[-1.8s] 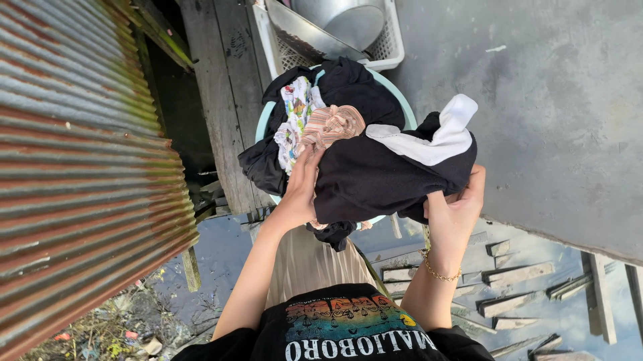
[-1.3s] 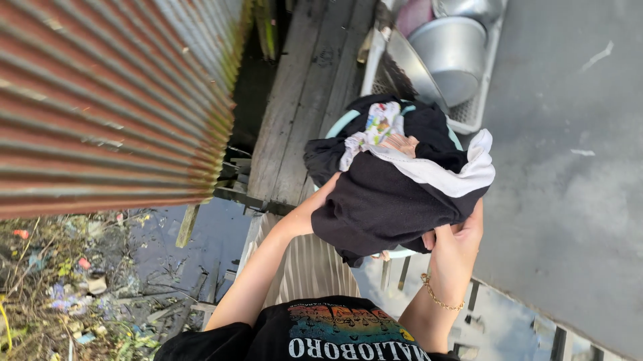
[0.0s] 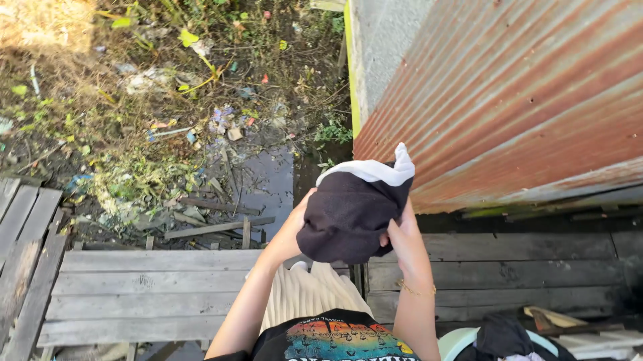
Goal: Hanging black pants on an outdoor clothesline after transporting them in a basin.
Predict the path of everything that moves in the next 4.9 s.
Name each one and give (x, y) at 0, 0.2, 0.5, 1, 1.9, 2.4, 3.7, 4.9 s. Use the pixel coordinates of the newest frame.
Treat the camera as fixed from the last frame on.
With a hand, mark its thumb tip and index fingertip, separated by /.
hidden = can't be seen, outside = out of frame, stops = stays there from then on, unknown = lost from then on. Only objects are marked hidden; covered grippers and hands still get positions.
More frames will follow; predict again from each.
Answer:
black pants with white stripe: (354, 209) (336, 203) (289, 207) (144, 255) outside outside outside outside
left hand: (333, 230)/(336, 196) (321, 220)/(316, 191) (260, 214)/(263, 202) (114, 283)/(120, 260) outside outside outside outside
right hand: (382, 216)/(395, 185) (362, 207)/(369, 171) (319, 202)/(318, 188) (206, 286)/(189, 219) (11, 265)/(0, 267) outside outside outside

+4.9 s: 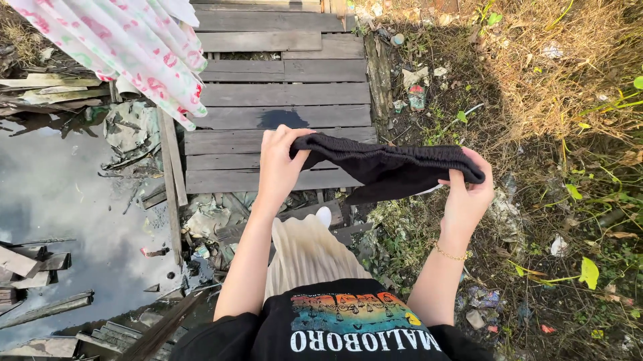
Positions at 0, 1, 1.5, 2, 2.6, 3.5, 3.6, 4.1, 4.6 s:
black pants with white stripe: (387, 168) outside outside outside outside outside outside outside outside
left hand: (308, 151)/(311, 133) outside outside outside outside outside outside outside outside
right hand: (452, 164)/(464, 150) outside outside outside outside outside outside outside outside

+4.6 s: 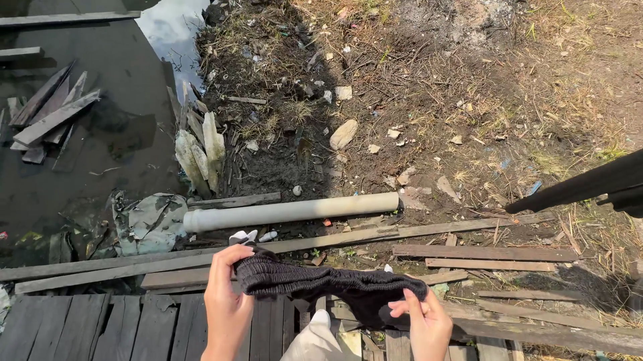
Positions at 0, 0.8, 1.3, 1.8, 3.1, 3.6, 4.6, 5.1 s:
black pants with white stripe: (332, 284) (340, 174) (331, 35) outside (284, 56) (250, 21) (247, 19) (222, 20)
left hand: (251, 278)/(246, 256) (214, 138)/(179, 106) unknown
right hand: (408, 294)/(407, 281) (455, 177)/(490, 160) (491, 70)/outside unknown

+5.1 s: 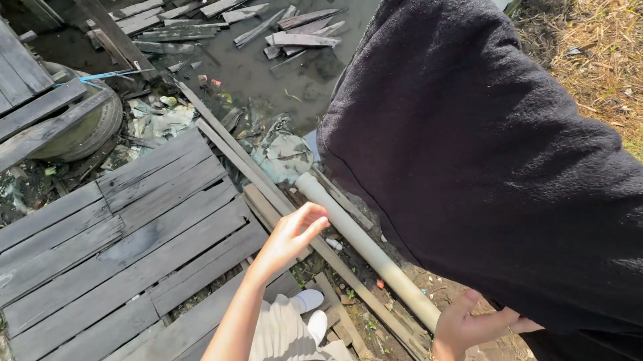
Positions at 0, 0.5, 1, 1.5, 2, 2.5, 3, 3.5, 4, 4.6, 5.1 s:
left hand: (323, 220)/(325, 214) (251, 268)/(255, 262) (126, 358)/(134, 349) outside outside outside outside outside outside outside outside
right hand: (476, 288)/(522, 292) (374, 267)/(384, 261) (204, 295)/(206, 283) outside outside outside outside outside outside outside outside

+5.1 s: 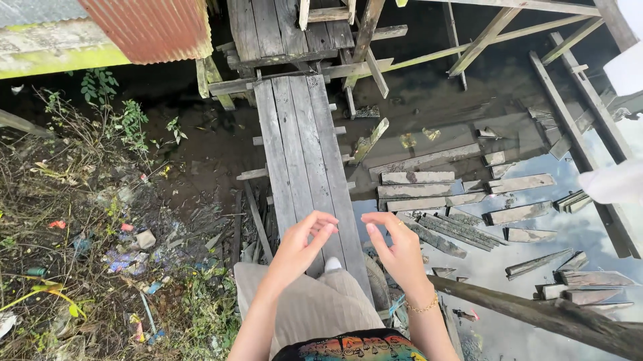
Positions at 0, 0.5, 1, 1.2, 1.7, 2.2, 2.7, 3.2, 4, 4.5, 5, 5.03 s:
left hand: (331, 228)/(335, 224) (319, 37)/(322, 38) outside outside outside outside outside outside outside outside outside outside
right hand: (370, 226)/(367, 218) (350, 27)/(346, 23) outside outside outside outside outside outside outside outside outside outside

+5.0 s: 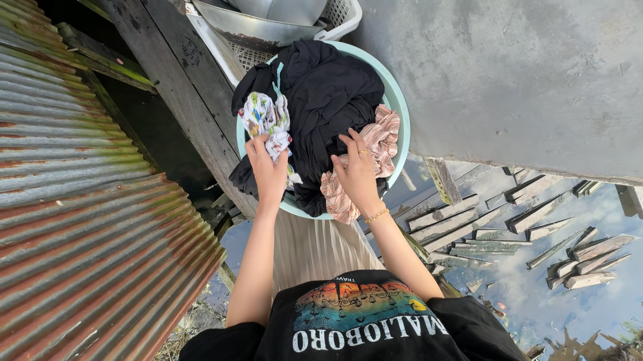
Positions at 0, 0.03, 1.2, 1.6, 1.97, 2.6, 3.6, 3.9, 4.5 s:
white garment with colourful print: (266, 125) (265, 128) (264, 148) (266, 147) (264, 149) (263, 150) (262, 149) (260, 151) (241, 134)
black garment with teal drawstring: (327, 100) (327, 100) (321, 117) (320, 113) (318, 112) (316, 118) (339, 121) (331, 118) (345, 138)
left hand: (285, 150)/(271, 138) (284, 153)/(270, 142) (282, 161)/(268, 155) (284, 161)/(269, 155) (282, 160)/(267, 155) (282, 161)/(267, 156) (272, 163)/(259, 158) (270, 162)/(257, 158) (255, 152)/(237, 145)
right hand: (333, 158)/(342, 136) (329, 155)/(339, 131) (348, 140)/(366, 116) (322, 136)/(338, 116) (347, 116)/(352, 111) (310, 149)/(314, 118) (370, 121)/(381, 104) (364, 115)/(386, 89) (399, 154)/(402, 126)

